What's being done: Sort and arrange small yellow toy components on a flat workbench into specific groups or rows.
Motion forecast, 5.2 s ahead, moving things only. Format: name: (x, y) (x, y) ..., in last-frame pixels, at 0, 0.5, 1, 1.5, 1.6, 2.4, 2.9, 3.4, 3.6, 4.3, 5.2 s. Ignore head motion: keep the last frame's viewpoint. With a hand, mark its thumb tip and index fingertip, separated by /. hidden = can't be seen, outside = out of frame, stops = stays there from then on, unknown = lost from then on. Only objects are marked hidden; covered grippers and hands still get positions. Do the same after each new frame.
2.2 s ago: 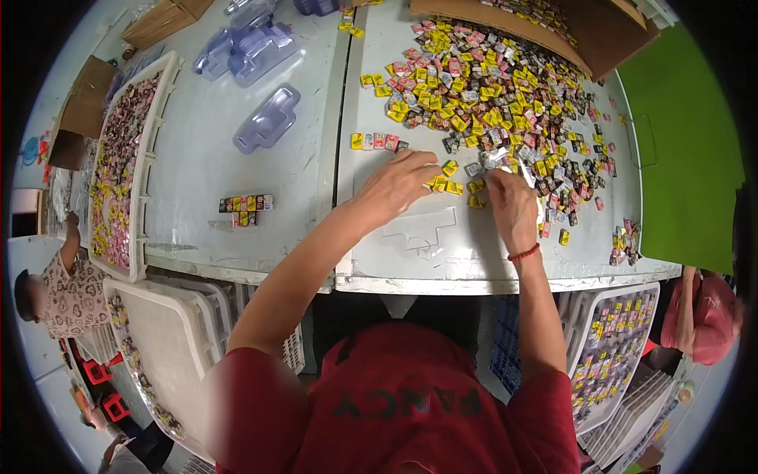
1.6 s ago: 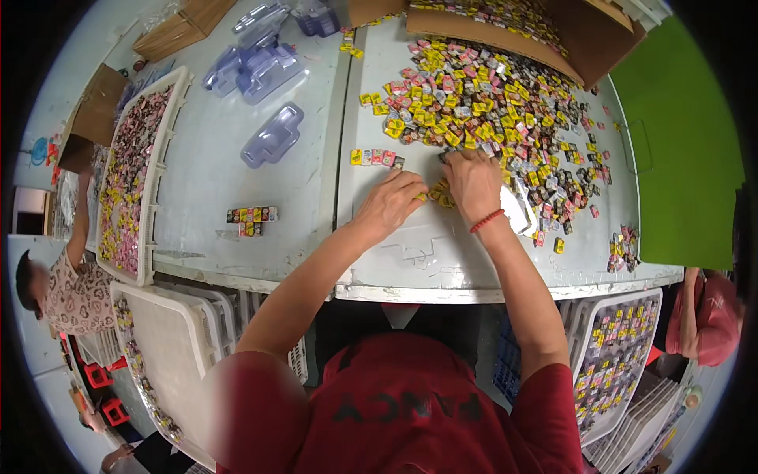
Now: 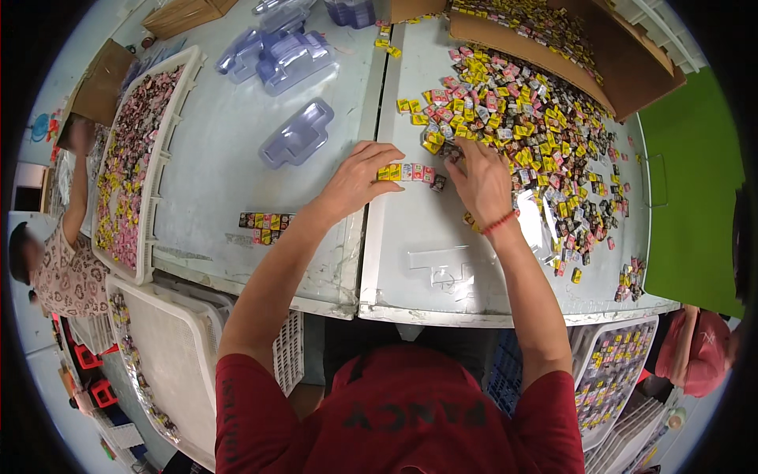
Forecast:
yellow toy block: (394, 172) (395, 174) (395, 176) (395, 174) (395, 174) (398, 177) (400, 189) (427, 252) hidden hidden hidden
pale grey toy block: (406, 172) (406, 172) (406, 172) (406, 172) (406, 172) (406, 172) (416, 196) (441, 258) (443, 266) (429, 264) (429, 264)
pink toy block: (417, 172) (417, 172) (417, 172) (417, 172) (417, 172) (417, 172) (426, 199) (451, 260) (453, 266) (440, 265) (440, 265)
pink toy block: (428, 174) (428, 174) (428, 174) (428, 174) (428, 174) (428, 174) (434, 202) (441, 226) (444, 236) (452, 267) (452, 267)
dark brown toy block: (451, 152) (454, 193) (452, 190) (451, 188) (452, 188) hidden hidden hidden hidden hidden hidden
left hand: (396, 185)/(397, 156) (422, 204)/(428, 169) (396, 199)/(402, 166) (374, 191)/(377, 163) (378, 187)/(380, 159) (400, 192)/(408, 166) (401, 199)/(406, 180) (422, 262)/(431, 247) (426, 268)/(431, 254) (423, 272)/(428, 254) (462, 258)/(466, 243)
right hand: (453, 163)/(459, 144) (453, 204)/(458, 180) (447, 198)/(443, 167) (455, 196)/(452, 174) (455, 196)/(452, 174) (439, 192)/(435, 171) (437, 202)/(435, 183) (461, 260)/(455, 240) (461, 263)/(457, 243) (454, 274)/(470, 246) (462, 283)/(482, 247)

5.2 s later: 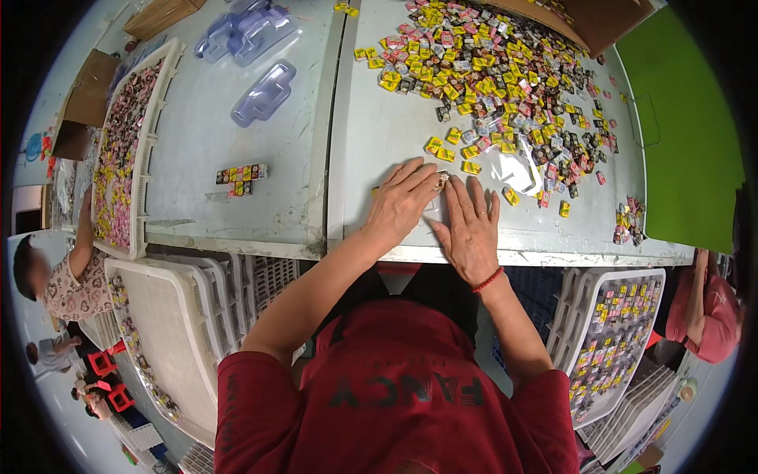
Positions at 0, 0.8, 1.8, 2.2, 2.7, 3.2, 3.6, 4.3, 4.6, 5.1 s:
clear T-shaped blister tray: hidden (430, 214) (396, 202) stops
black toy block: (443, 114) (443, 114) (443, 114) (404, 118) (407, 129) (410, 131) (409, 134) (413, 132) (414, 131) (407, 126)
yellow toy block: hidden hidden (380, 105) (381, 106) (370, 122) stops
yellow toy block: hidden hidden (364, 148) (364, 148) (353, 163) (349, 120) (345, 104) stops
pink toy block: hidden hidden hidden hidden hidden hidden (392, 53) (360, 110) (346, 138) (361, 124)
left hand: (432, 194)/(433, 177) (422, 241)/(438, 197) (367, 130)/(363, 115) (383, 117)/(382, 101) (362, 173)/(360, 155) (358, 130)/(356, 122) (384, 65)/(388, 55) (358, 87)/(358, 72) (345, 147)/(343, 132) (367, 134)/(361, 117)
right hand: (435, 221)/(451, 180) (455, 210)/(466, 177) (431, 121)/(424, 104) (406, 104)/(398, 93) (414, 135)/(413, 116) (411, 137)/(411, 119) (409, 139)/(410, 122) (413, 137)/(414, 118) (412, 137)/(411, 118) (405, 134)/(402, 115)

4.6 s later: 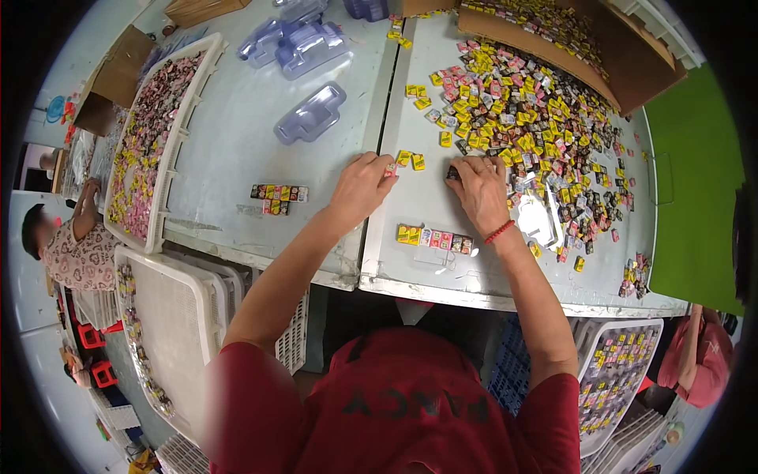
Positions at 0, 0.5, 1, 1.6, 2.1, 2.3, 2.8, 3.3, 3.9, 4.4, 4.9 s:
black toy block: (454, 173) (447, 167) (438, 167) (450, 177) (457, 177) (468, 233) (443, 252) (440, 257) stops
yellow toy block: (418, 161) (418, 161) (426, 164) (430, 166) (434, 166) (442, 236) (435, 250) (430, 252) stops
pink toy block: (390, 171) (406, 159) (412, 162) (419, 166) hidden hidden hidden hidden hidden hidden (419, 258)
left hand: (387, 179)/(387, 164) (410, 170)/(406, 152) (421, 172)/(425, 152) (426, 175)/(429, 149) (434, 174)/(434, 159) (437, 240)/(438, 223) (425, 257)/(431, 250) (420, 257)/(426, 249) (420, 259)/(424, 247) (420, 256)/(423, 245) (422, 243)/(422, 237)
right hand: (452, 180)/(454, 161) (446, 176)/(446, 157) (439, 172)/(437, 156) (447, 181)/(448, 164) (454, 181)/(456, 164) (463, 233)/(467, 216) (443, 255)/(446, 245) (441, 266)/(441, 255) (446, 269)/(444, 255) (448, 252)/(445, 235) (448, 249)/(447, 233)

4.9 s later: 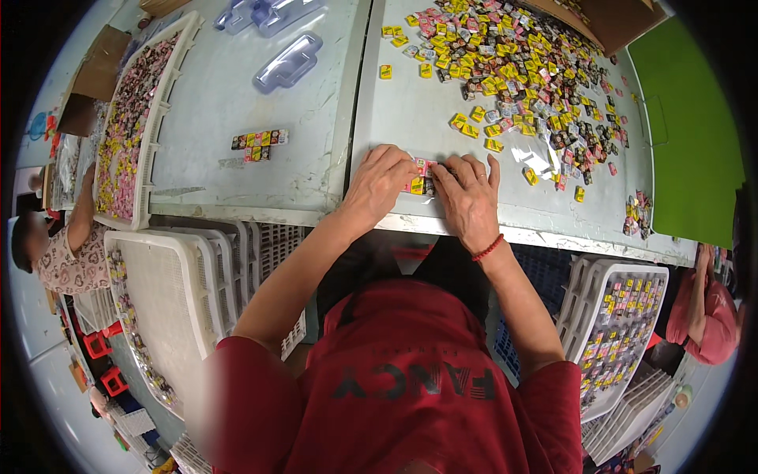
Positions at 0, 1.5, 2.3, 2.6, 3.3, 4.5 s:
yellow toy block: (418, 186) (446, 228) (466, 227) (558, 187) hidden hidden
left hand: (411, 176)/(411, 170) (432, 207)/(449, 211) (432, 212)/(445, 206) (390, 188)/(403, 201) (376, 156)/(379, 155) (417, 200)/(417, 182)
right hand: (439, 182)/(437, 164) (448, 239)/(440, 220) (466, 238)/(463, 217) (561, 196)/(557, 186) (606, 206)/(613, 204) (453, 190)/(451, 176)

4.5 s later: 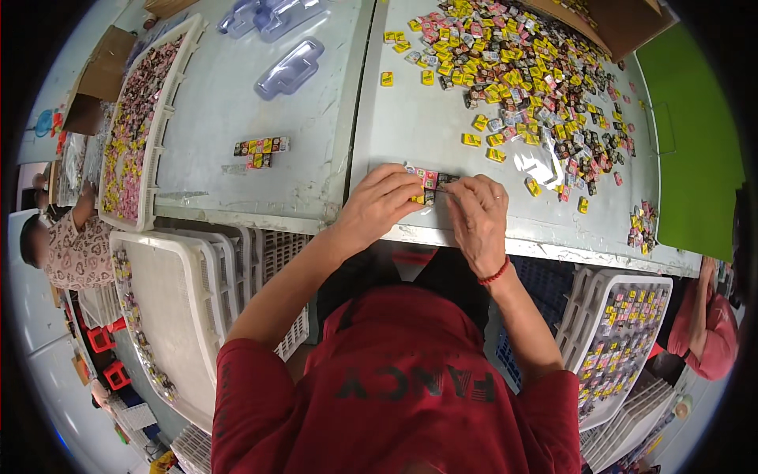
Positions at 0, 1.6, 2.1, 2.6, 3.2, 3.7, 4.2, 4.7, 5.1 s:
clear T-shaped blister tray: (423, 185) (423, 185) (423, 185) (423, 185) (423, 185) (413, 191) (390, 181) (355, 176) (355, 177)
yellow toy block: (399, 173) (399, 173) (399, 173) (399, 173) (399, 173) (388, 201) (370, 198) (350, 192) (333, 188)
pale grey toy block: (411, 171) (411, 171) hidden hidden hidden hidden (376, 187) (357, 183) (341, 179)
pink toy block: (420, 175) (420, 175) (420, 175) (420, 175) (420, 175) (401, 176) (384, 177) (366, 174) (351, 172)
pink toy block: (431, 179) (431, 179) (431, 179) (431, 179) (431, 179) (410, 172) (391, 166) (373, 166) (358, 166)
dark brown toy block: (443, 180) (443, 180) (443, 180) (443, 180) (443, 180) (420, 168) (399, 157) (364, 159) (370, 157)
dark brown toy block: (457, 185) (457, 185) (457, 185) (457, 185) (457, 185) (429, 165) (404, 149) (372, 153) (376, 152)
yellow toy block: (389, 172) (389, 172) hidden hidden hidden (380, 206) (366, 207) (344, 201) (325, 195)
black toy block: (430, 197) (430, 197) (430, 197) (430, 197) (430, 197) (417, 187) (405, 178) (366, 181) (372, 178)
pink toy block: (405, 193) (405, 193) (405, 193) (405, 193) (405, 193) (408, 207) (392, 198) (371, 195) (354, 193)
yellow toy block: (418, 198) (420, 194) (420, 194) (420, 194) (420, 194) (421, 200) (405, 186) (363, 185) (367, 184)
left hand: (416, 208)/(417, 191) (385, 160)/(383, 149) (422, 208)/(406, 149) (421, 206)/(406, 150) (420, 182)/(404, 138) (424, 167)/(416, 164) (391, 153)/(386, 151) (388, 193)/(353, 141) (328, 182)/(317, 167)
right hand: (453, 199)/(451, 186) (419, 227)/(430, 182) (423, 178)/(422, 162) (422, 170)/(425, 162) (472, 194)/(475, 184) (457, 197)/(458, 187) (463, 193)/(462, 182) (452, 187)/(452, 176) (412, 153)/(417, 137)

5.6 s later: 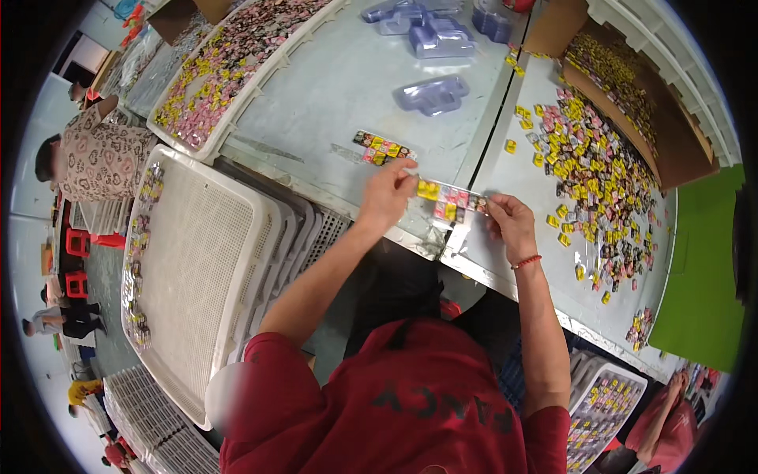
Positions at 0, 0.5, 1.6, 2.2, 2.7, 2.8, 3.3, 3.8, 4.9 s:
clear T-shaped blister tray: (451, 201) (374, 144) (418, 149) stops
clear T-shaped blister tray: hidden hidden hidden hidden hidden (421, 94) (422, 93) (502, 234) (505, 240)
yellow toy block: (432, 191) (359, 134) hidden hidden hidden hidden hidden (373, 137) (373, 137)
pale grey toy block: (443, 193) (369, 138) hidden hidden hidden hidden hidden (383, 140) (383, 140)
pink toy block: (452, 196) (378, 141) hidden hidden hidden hidden hidden (394, 144) (394, 144)
pink toy block: (462, 199) (387, 144) hidden hidden hidden hidden hidden (400, 146) (400, 146)
dark brown toy block: (473, 203) (396, 147) stops
dark brown toy block: (482, 206) (405, 151) stops
yellow toy block: (423, 187) (350, 132) hidden hidden hidden hidden hidden (367, 134) (367, 134)
black toy block: (459, 216) (385, 163) stops
pink toy block: (439, 210) (363, 152) hidden hidden hidden hidden hidden (378, 153) (378, 153)
yellow toy block: (450, 212) (372, 154) hidden (380, 157) stops
left hand: (411, 179)/(410, 164) (347, 124)/(345, 119) (434, 112)/(425, 107) (429, 102)/(423, 100) (429, 95)/(419, 94) (428, 94)/(415, 94) (428, 78)/(420, 84) (498, 270)/(505, 257) (534, 198)/(541, 184)
right hand: (488, 200)/(486, 198) (415, 148)/(415, 148) (448, 229)/(450, 219) (448, 228)/(450, 218) (446, 229)/(447, 219) (446, 228)/(447, 219) (468, 225)/(470, 216) (539, 219)/(556, 203) (566, 261)/(569, 245)

